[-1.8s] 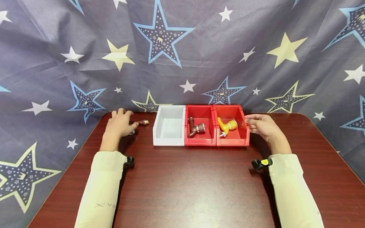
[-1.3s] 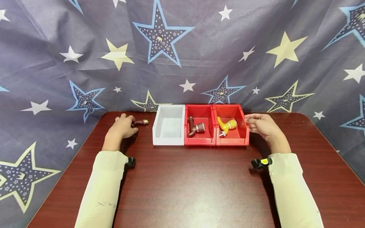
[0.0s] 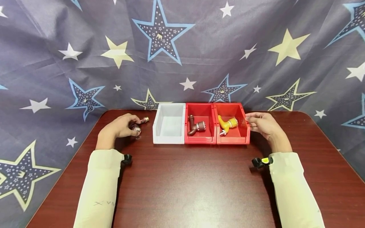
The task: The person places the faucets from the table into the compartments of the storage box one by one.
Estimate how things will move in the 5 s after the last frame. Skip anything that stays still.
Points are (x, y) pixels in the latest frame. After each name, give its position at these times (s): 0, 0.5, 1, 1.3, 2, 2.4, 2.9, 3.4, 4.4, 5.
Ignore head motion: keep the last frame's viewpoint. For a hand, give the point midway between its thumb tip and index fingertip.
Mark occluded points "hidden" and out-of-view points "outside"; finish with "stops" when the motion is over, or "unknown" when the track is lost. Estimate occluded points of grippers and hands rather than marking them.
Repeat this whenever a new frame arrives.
brown faucet with brass threaded end: (136, 125) (135, 125) (137, 125) (137, 125) (140, 125) (140, 126) (140, 125) (141, 126) (145, 115) (161, 111)
left hand: (135, 128) (135, 130) (136, 129) (136, 129) (138, 125) (139, 126) (139, 126) (140, 125) (143, 116) (159, 114)

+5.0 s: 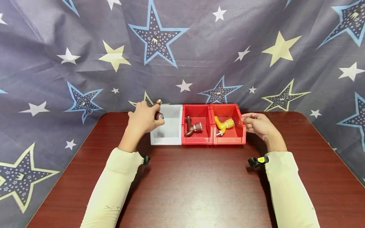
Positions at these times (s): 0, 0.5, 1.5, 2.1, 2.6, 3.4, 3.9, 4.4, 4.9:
brown faucet with brass threaded end: (158, 113) (170, 119) (175, 126) (175, 126) (175, 128) (173, 128) stops
left hand: (156, 116) (165, 124) (171, 130) (172, 130) (172, 132) (167, 127) (170, 124) (168, 125) (166, 126)

